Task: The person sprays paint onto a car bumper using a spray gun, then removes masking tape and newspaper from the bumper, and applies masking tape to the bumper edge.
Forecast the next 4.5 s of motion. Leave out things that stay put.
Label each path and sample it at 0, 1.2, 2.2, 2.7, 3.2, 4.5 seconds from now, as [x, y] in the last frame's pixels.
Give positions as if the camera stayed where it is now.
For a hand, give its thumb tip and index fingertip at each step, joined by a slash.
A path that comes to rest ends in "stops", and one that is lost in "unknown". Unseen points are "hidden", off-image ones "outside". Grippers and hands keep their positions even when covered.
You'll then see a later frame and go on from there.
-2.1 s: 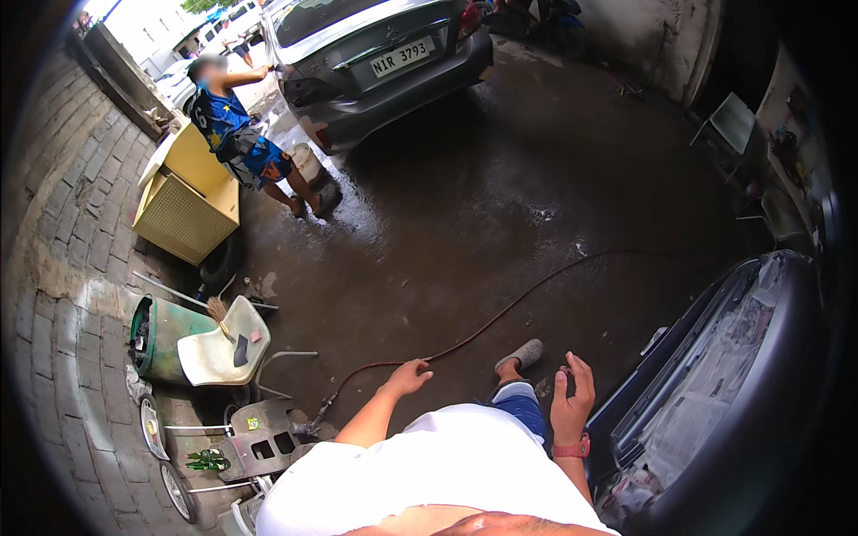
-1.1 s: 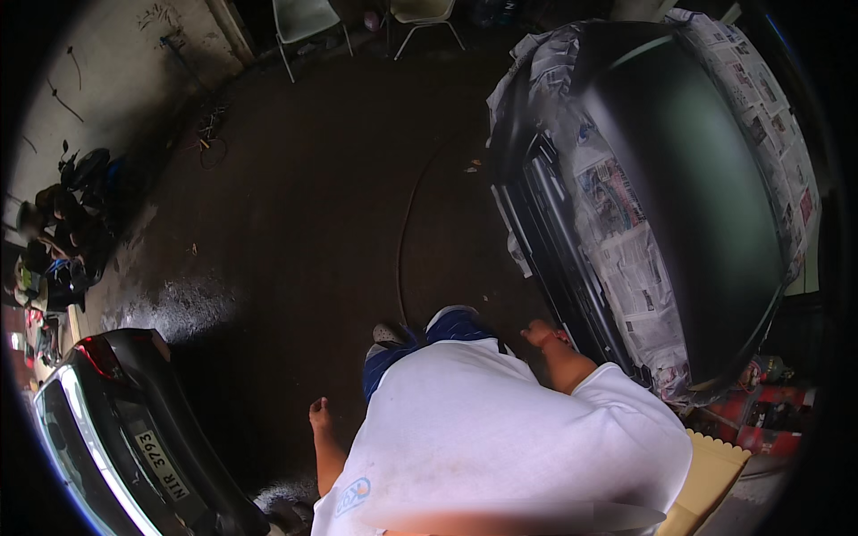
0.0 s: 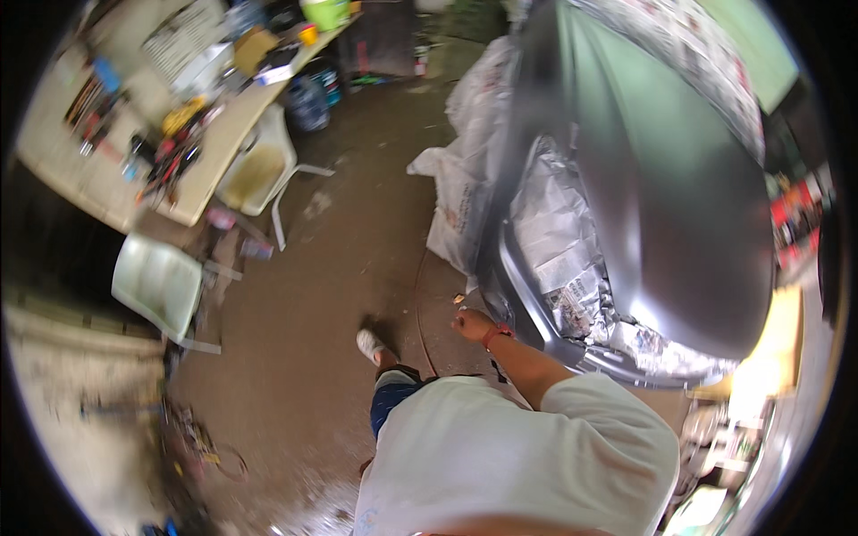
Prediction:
left hand: [368, 448]/[367, 449] [293, 234]/[292, 247] [336, 112]/[334, 118] [316, 113]/[314, 121] [357, 101]/[351, 100] [466, 349]/[471, 347]
right hand: [452, 328]/[458, 319] [418, 170]/[415, 169] [425, 107]/[430, 114] [391, 127]/[402, 135] [312, 225]/[309, 233] [306, 379]/[303, 378]

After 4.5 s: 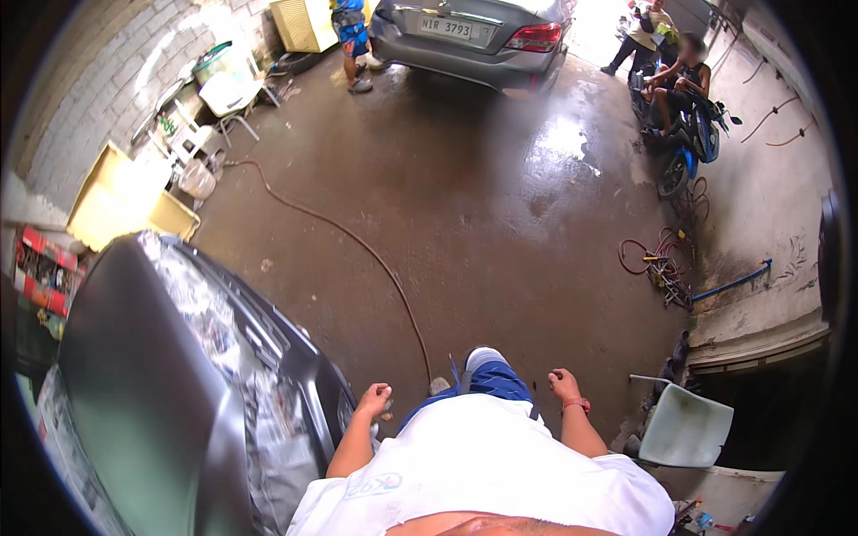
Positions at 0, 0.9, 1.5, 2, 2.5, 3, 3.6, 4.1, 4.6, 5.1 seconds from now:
roll of cream masking tape: hidden hidden hidden hidden hidden hidden [174, 100] [171, 95] [169, 125] [166, 141]
left hand: [389, 389]/[384, 387] [329, 282]/[332, 293] [244, 188]/[245, 197] [264, 172]/[269, 175] [201, 161]/[203, 169] [212, 152]/[216, 158] [225, 105]/[231, 107] [226, 103]/[231, 106] [187, 118]/[187, 126] [163, 135]/[165, 148]
right hand: [547, 376]/[550, 375] [384, 129]/[390, 130] [350, 127]/[355, 130] [296, 78]/[297, 78] [257, 93]/[261, 95] [209, 87]/[208, 88] [178, 97]/[176, 98] [173, 95]/[173, 95] [173, 119]/[172, 120] [167, 133]/[166, 137]

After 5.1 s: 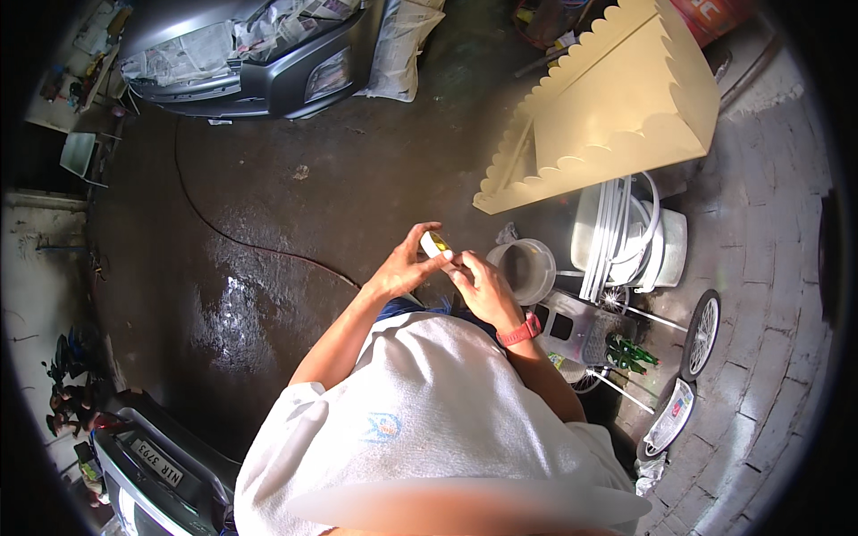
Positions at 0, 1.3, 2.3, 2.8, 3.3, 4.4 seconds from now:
roll of cream masking tape: [434, 245] [426, 5] outside outside outside outside
left hand: [448, 255]/[438, 227] [416, 7]/[398, 9] outside outside outside outside
right hand: [453, 273]/[456, 261] [433, 13]/[434, 11] outside outside outside outside

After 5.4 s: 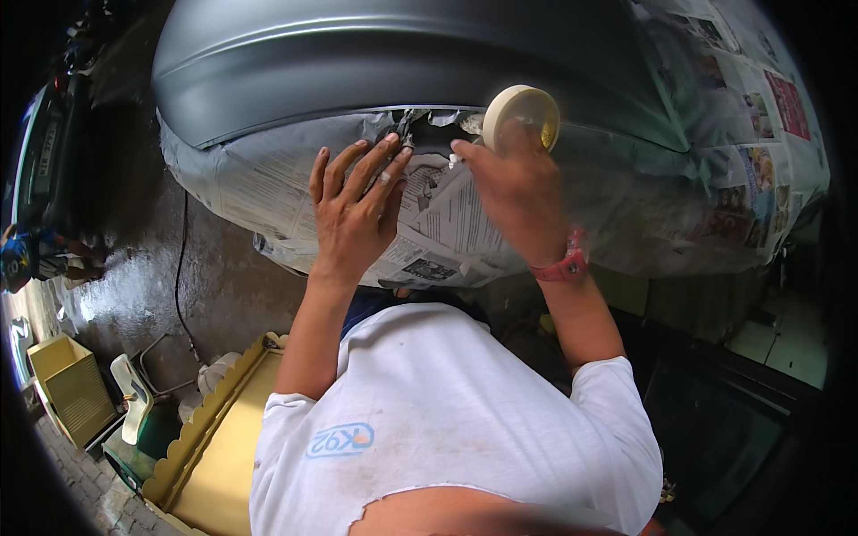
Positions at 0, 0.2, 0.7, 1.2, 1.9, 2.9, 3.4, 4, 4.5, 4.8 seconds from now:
roll of cream masking tape: [521, 121] [522, 128] [520, 115] [521, 116] [500, 116] [431, 216] [441, 217] [486, 204] [547, 148] [574, 123]
left hand: [396, 182]/[412, 152] [404, 169]/[409, 145] [407, 146]/[410, 123] [402, 153]/[404, 126] [425, 156]/[437, 136] [404, 220]/[409, 189] [401, 210]/[397, 196] [394, 156]/[382, 162] [406, 110]/[382, 119] [402, 119]/[412, 110]
right hand: [465, 170]/[461, 150] [468, 172]/[465, 156] [458, 145]/[457, 114] [466, 147]/[461, 115] [455, 151]/[444, 118] [411, 257]/[428, 239] [421, 260]/[434, 241] [466, 217]/[474, 190] [497, 107]/[503, 111] [491, 110]/[496, 114]

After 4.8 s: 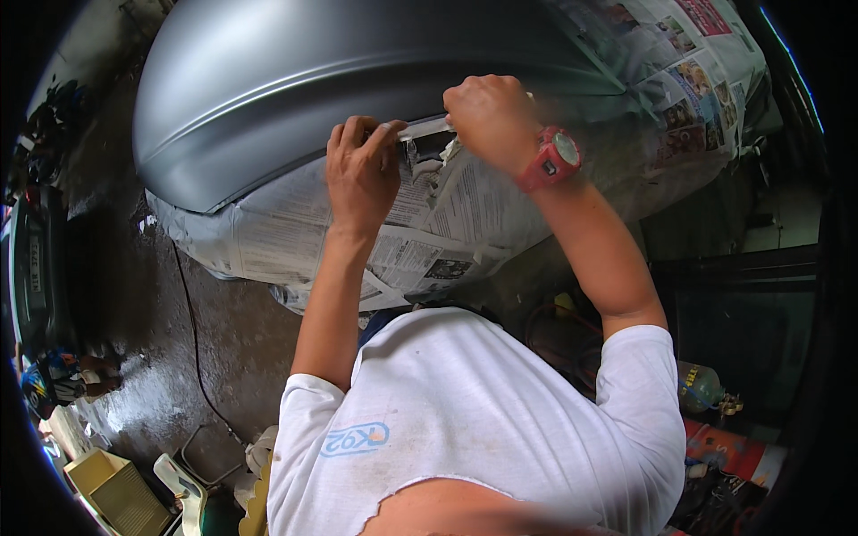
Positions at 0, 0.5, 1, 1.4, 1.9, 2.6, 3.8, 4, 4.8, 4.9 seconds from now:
roll of cream masking tape: [526, 102] [526, 100] [521, 116] [516, 132] [500, 138] hidden [561, 101] [536, 116] [486, 134] [484, 135]
left hand: [390, 141]/[397, 131] [440, 167]/[444, 126] [463, 162]/[452, 123] [486, 153]/[479, 121] [353, 138]/[350, 150] [341, 149]/[326, 158] [504, 181]/[493, 119] [511, 174]/[510, 124] [431, 185]/[434, 158] [435, 193]/[433, 160]
right hand: [459, 113]/[463, 116] [456, 119]/[465, 121] [519, 89]/[524, 95] [514, 132]/[507, 121] [487, 146]/[480, 126] [498, 104]/[507, 100] [542, 94]/[541, 95] [539, 115]/[535, 90] [448, 166]/[435, 143] [450, 166]/[434, 142]

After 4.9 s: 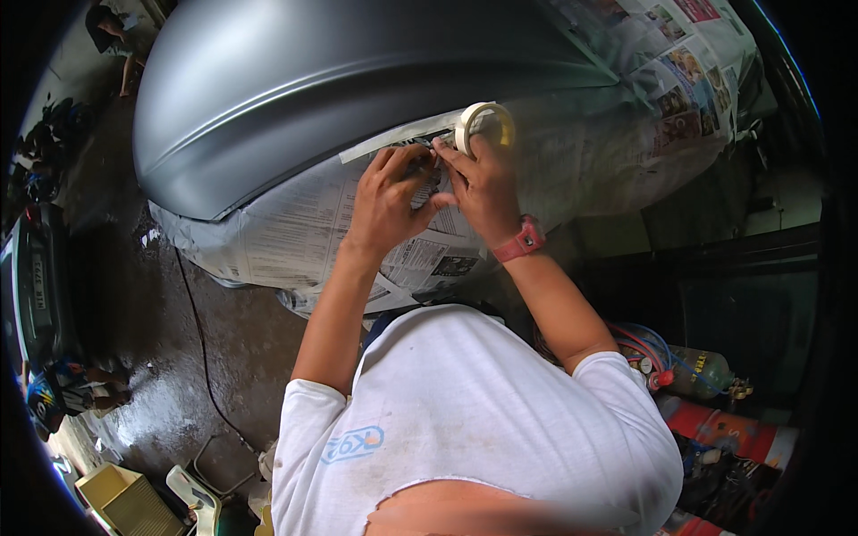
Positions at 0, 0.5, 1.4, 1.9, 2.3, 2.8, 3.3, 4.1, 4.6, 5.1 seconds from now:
roll of cream masking tape: [484, 131] [491, 132] [473, 177] [543, 106] [540, 105] [527, 113] [456, 170] [536, 99] [517, 136] [490, 186]
left hand: [439, 191]/[435, 158] [437, 164]/[429, 154] [415, 167]/[409, 173] [413, 147]/[396, 157] [463, 169]/[459, 135] [469, 171]/[470, 132] [406, 155]/[400, 165] [442, 165]/[431, 132] [475, 185]/[462, 140] [458, 198]/[453, 177]
right hand: [452, 164]/[435, 140] [468, 169]/[450, 140] [477, 194]/[467, 165] [478, 119]/[481, 120] [475, 124]/[478, 125] [523, 117]/[518, 100] [468, 174]/[458, 145] [471, 113]/[469, 116] [500, 98]/[506, 97] [486, 190]/[489, 137]

